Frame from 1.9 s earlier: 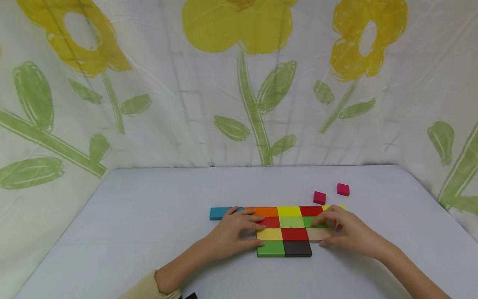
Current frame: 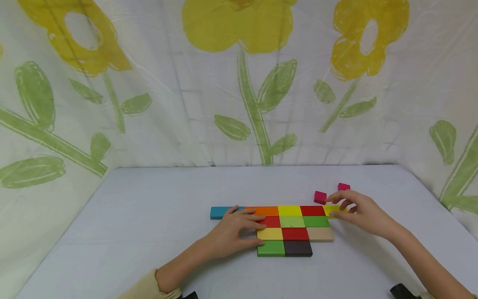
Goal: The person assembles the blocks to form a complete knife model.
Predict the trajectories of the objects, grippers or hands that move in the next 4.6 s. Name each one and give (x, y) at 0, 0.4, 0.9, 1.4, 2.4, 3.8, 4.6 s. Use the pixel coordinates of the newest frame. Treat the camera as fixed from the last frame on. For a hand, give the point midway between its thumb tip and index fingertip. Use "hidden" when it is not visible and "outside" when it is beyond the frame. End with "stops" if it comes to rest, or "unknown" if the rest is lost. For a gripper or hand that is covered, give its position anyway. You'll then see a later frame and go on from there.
small magenta block: (320, 197) (320, 197) (320, 196) (324, 196) (335, 218) stops
right hand: (325, 209) (320, 199) (319, 199) (322, 199) (336, 220) (332, 225) (343, 196)

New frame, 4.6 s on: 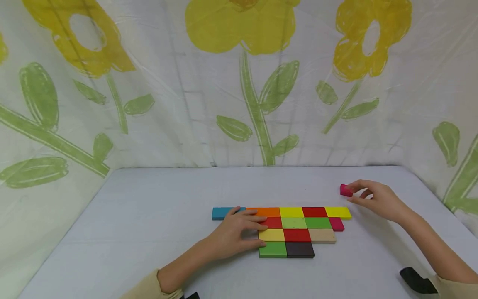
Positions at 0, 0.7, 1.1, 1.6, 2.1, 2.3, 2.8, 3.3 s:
small magenta block: (346, 190) (346, 191) (342, 198) (328, 221) (322, 242) (321, 247) stops
right hand: (345, 197) (347, 193) (341, 203) (326, 227) (322, 245) (321, 250) (318, 252) (319, 253)

